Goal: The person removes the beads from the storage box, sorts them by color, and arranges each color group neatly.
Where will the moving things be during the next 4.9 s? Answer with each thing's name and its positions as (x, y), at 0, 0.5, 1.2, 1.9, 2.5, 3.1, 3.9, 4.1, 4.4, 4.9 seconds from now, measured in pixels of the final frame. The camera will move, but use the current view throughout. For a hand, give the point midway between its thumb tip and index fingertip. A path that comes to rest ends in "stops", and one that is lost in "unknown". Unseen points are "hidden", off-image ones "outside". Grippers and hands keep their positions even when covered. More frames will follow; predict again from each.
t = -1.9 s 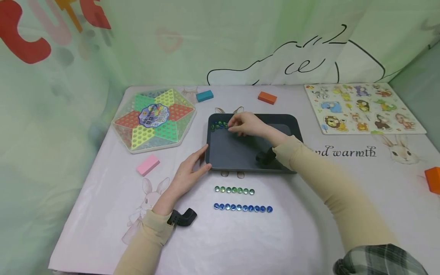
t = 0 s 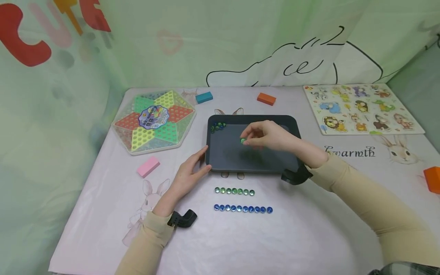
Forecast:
green glass bead: (243, 141) (257, 169) (259, 192) stops
right hand: (253, 142) (267, 171) (269, 194) (268, 194) (267, 170) (247, 134) (232, 130) stops

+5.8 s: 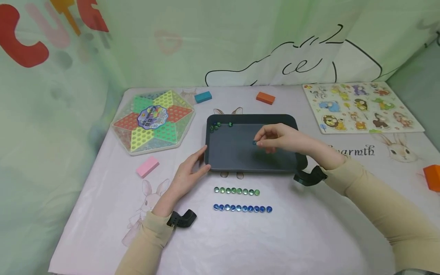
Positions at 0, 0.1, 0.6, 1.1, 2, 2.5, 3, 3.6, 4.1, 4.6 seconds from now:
blue glass bead: (255, 142) (259, 148) (277, 187) (277, 208) stops
green glass bead: (230, 124) (230, 124) (230, 124) (230, 124) (230, 124) (230, 124) (230, 124) (235, 124) (236, 126) (240, 128)
right hand: (267, 144) (271, 150) (288, 189) (288, 210) (284, 203) (265, 169) (251, 129) (246, 125) (246, 126) (250, 128)

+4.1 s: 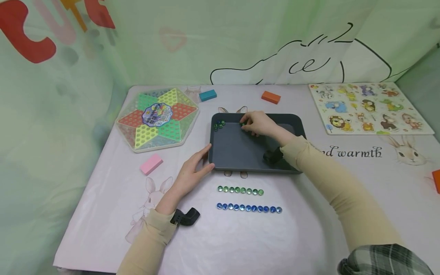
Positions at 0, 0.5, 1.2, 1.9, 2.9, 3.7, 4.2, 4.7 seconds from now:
green glass bead: (242, 125) (246, 127) (255, 135) (269, 175) (268, 192) stops
right hand: (251, 126) (255, 127) (264, 136) (279, 177) (277, 195) (277, 191) (264, 162) (246, 137)

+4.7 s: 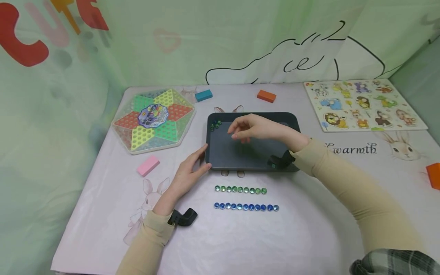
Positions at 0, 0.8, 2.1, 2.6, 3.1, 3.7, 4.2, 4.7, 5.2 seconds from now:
green glass bead: (212, 128) (213, 129) (217, 129) (241, 148) (266, 178) (273, 189) stops
right hand: (241, 136) (223, 130) (228, 130) (252, 149) (276, 179) (282, 192) (281, 192) (280, 193) (277, 189)

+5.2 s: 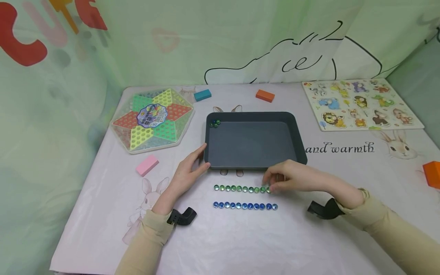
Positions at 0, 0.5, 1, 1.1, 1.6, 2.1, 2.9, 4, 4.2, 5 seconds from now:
green glass bead: (215, 125) (215, 125) (215, 125) (215, 125) (215, 125) (215, 125) (213, 131) (222, 131) (229, 132) (249, 149)
right hand: (276, 188) (259, 154) (242, 124) (239, 123) (229, 126) (227, 127) (224, 132) (234, 132) (240, 133) (260, 151)

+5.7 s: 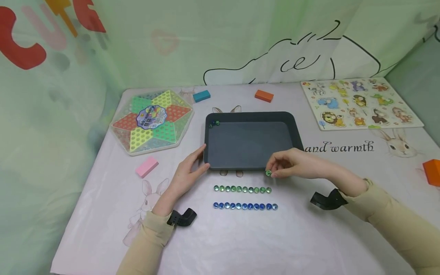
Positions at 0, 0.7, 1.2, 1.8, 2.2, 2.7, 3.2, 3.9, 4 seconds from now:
green glass bead: (268, 173) (275, 188) stops
right hand: (279, 175) (286, 191) (285, 191) (284, 190) (273, 182) (251, 146) (235, 125) (223, 128) (222, 128)

